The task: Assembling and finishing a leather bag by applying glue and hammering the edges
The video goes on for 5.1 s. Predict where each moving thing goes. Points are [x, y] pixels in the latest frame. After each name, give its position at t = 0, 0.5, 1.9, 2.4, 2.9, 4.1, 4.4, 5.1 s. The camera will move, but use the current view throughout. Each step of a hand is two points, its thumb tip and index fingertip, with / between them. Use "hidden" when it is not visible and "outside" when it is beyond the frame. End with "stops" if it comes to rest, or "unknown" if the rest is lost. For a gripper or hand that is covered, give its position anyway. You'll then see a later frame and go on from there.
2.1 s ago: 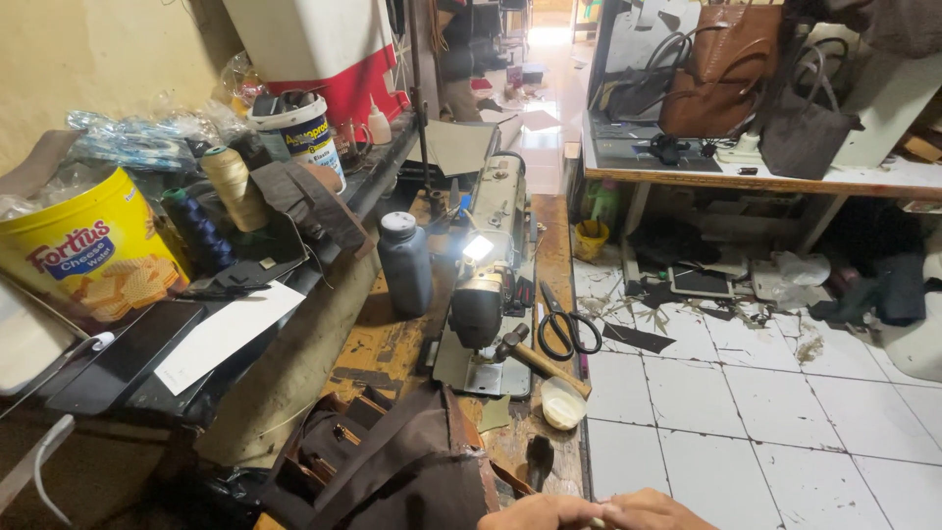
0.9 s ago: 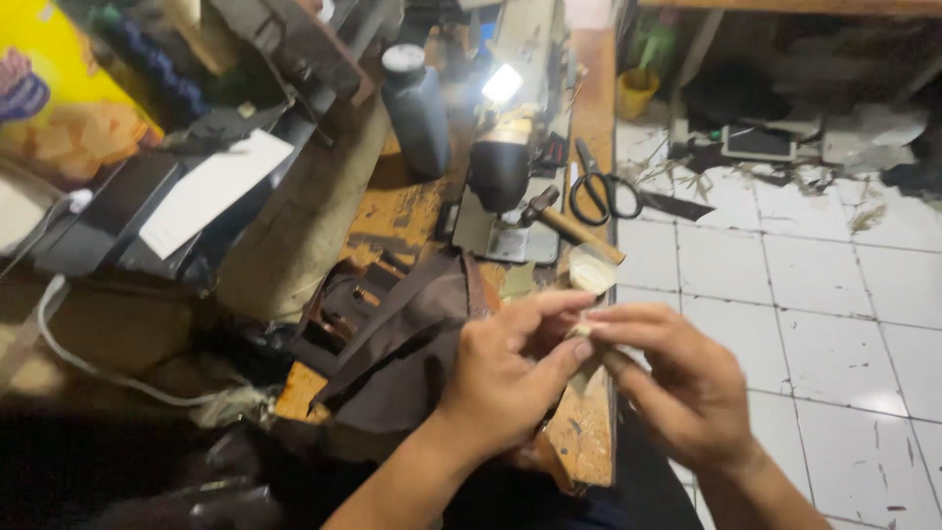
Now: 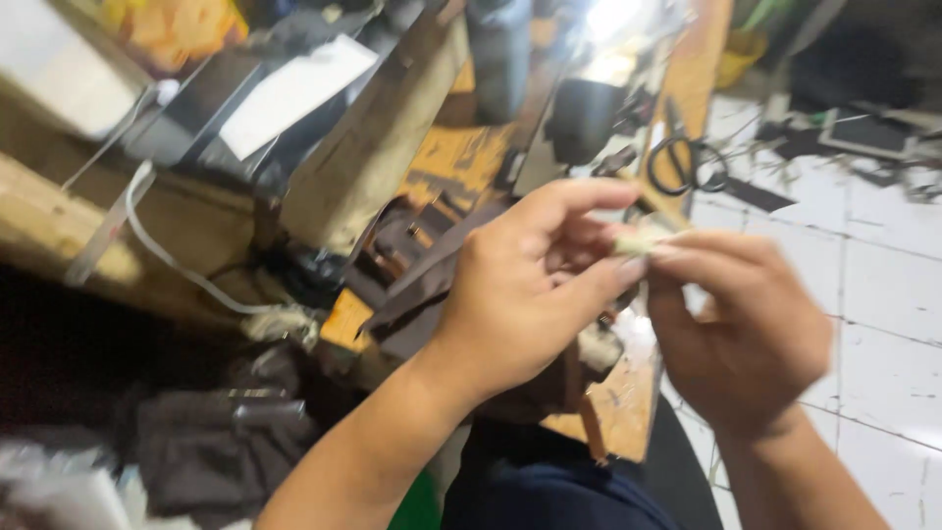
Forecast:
small rolled beige glue applicator: [639, 240] [638, 284] [447, 376] [686, 229] hidden [571, 331] [571, 320] hidden
dark brown bag with tan zipper: [434, 302] [434, 302] [434, 302] [496, 293] [496, 275] [471, 283] [474, 283] [482, 286]
left hand: [640, 269]/[632, 194] [623, 279]/[641, 236] [237, 248]/[200, 233] [498, 398]/[502, 348] [553, 399]/[549, 347] [533, 404]/[557, 388] [539, 407]/[558, 390] [552, 413]/[562, 387]
right hand: [654, 255]/[662, 262] [658, 302]/[669, 254] [469, 375]/[444, 366] [691, 234]/[687, 229] [667, 239]/[662, 235] [575, 346]/[570, 335] [573, 323]/[567, 315] [576, 269]/[570, 269]

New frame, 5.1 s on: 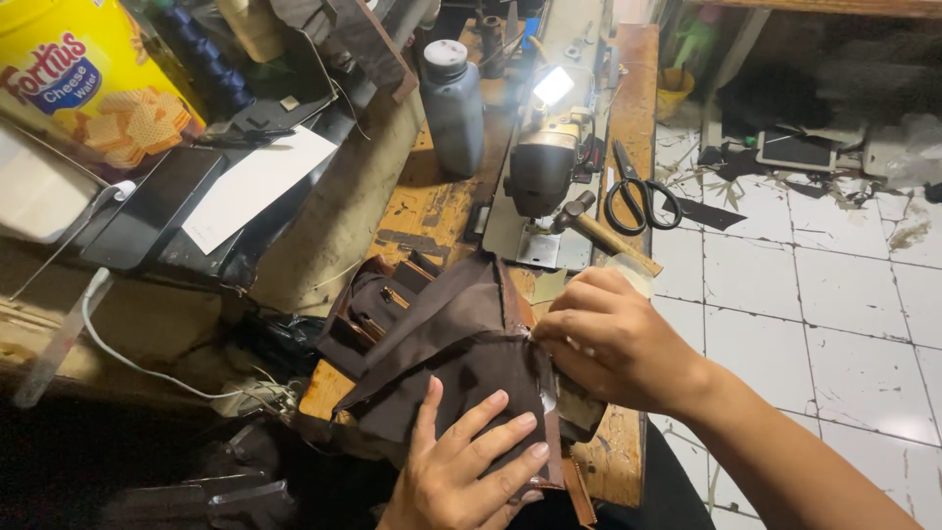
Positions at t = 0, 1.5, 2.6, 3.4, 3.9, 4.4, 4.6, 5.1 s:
small rolled beige glue applicator: hidden hidden [539, 341] [533, 387] [533, 410] [533, 353] [562, 301] [556, 529]
dark brown bag with tan zipper: [453, 358] [466, 344] [453, 332] [457, 334] [459, 337] [460, 344] [453, 343] [444, 355]
left hand: [535, 488]/[542, 457] [540, 443]/[540, 428] [521, 414]/[519, 357] [521, 413]/[515, 353] [523, 414]/[517, 355] [518, 415]/[480, 360] [508, 422]/[464, 383] [466, 420]/[443, 413]
right hand: [542, 337]/[536, 338] [643, 282]/[632, 278] [561, 352]/[547, 340] [562, 391]/[546, 378] [549, 422]/[542, 407] [547, 354]/[540, 348] [576, 317]/[570, 297] [571, 527]/[559, 524]

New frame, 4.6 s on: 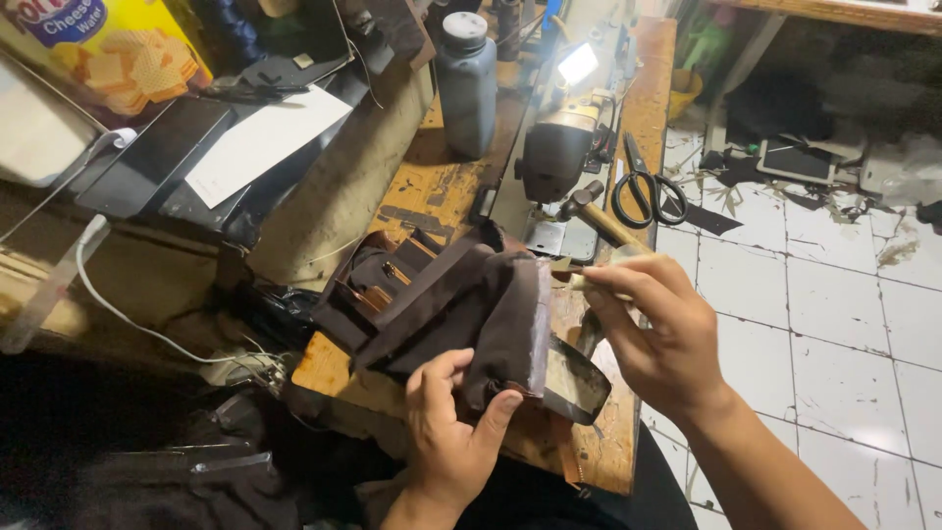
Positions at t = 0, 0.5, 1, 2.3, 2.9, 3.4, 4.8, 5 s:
small rolled beige glue applicator: [577, 278] [553, 506] [502, 491] hidden [647, 281] hidden [649, 352] [665, 360]
dark brown bag with tan zipper: [459, 317] [446, 329] [440, 331] [463, 302] [465, 303] [463, 306] [462, 307] [422, 339]
left hand: [512, 398]/[467, 358] [472, 392]/[448, 384] [520, 372]/[495, 368] [559, 362]/[564, 327] [542, 366]/[559, 330] [537, 370]/[555, 333] [525, 356]/[533, 338] [373, 385]/[388, 354]
right hand: [590, 296]/[586, 274] [569, 505]/[556, 502] [529, 484]/[511, 460] [639, 270]/[630, 266] [659, 302]/[660, 279] [580, 378]/[575, 366] [664, 365]/[670, 348] [677, 371]/[684, 357]

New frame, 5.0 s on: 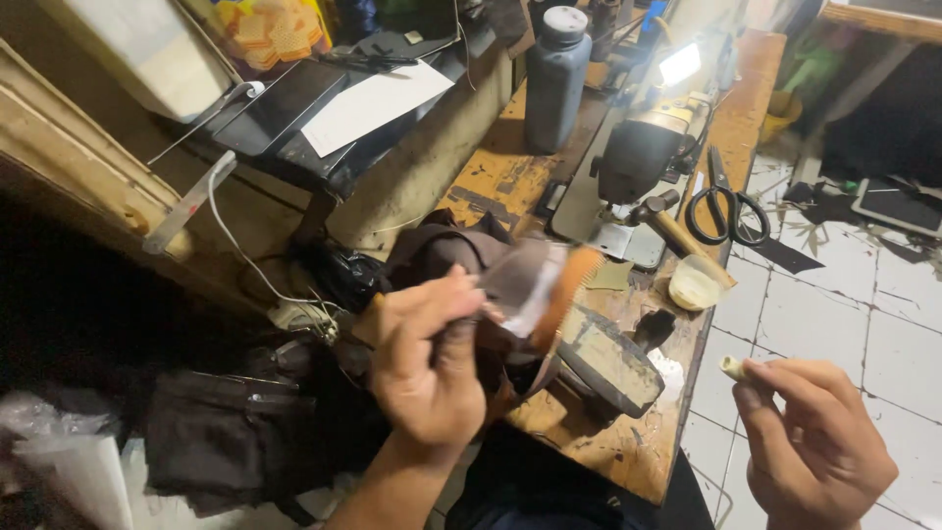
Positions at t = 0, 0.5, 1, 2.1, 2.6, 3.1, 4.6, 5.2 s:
small rolled beige glue applicator: [732, 367] [668, 460] hidden hidden hidden hidden [571, 505] [619, 509]
dark brown bag with tan zipper: [493, 302] [266, 415] [437, 307] hidden [229, 418] stops
dark brown bag with leather trim: [434, 250] [434, 250] [434, 250] [434, 250] [434, 250] [481, 297] [445, 410] [513, 435]
left hand: [460, 321]/[474, 299] [85, 393]/[64, 351] [308, 208]/[322, 176] unknown
right hand: [743, 380]/[754, 366] [684, 481]/[679, 451] [510, 480]/[492, 471] outside [595, 529]/outside [625, 513]/[599, 517] [596, 493]/[575, 484] outside

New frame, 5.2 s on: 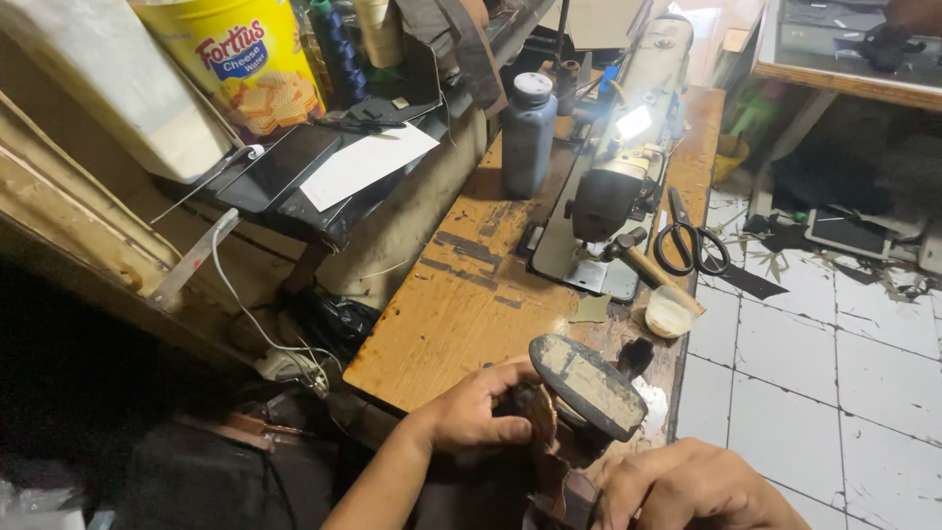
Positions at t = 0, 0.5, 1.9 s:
small rolled beige glue applicator: [624, 528] outside [673, 440]
dark brown bag with leather trim: [515, 471] [515, 440] [521, 357]
left hand: [530, 431]/[551, 386] [524, 360]/[487, 324] [561, 355]/[558, 312]
right hand: outside [671, 523]/[655, 524] [694, 458]/[676, 432]

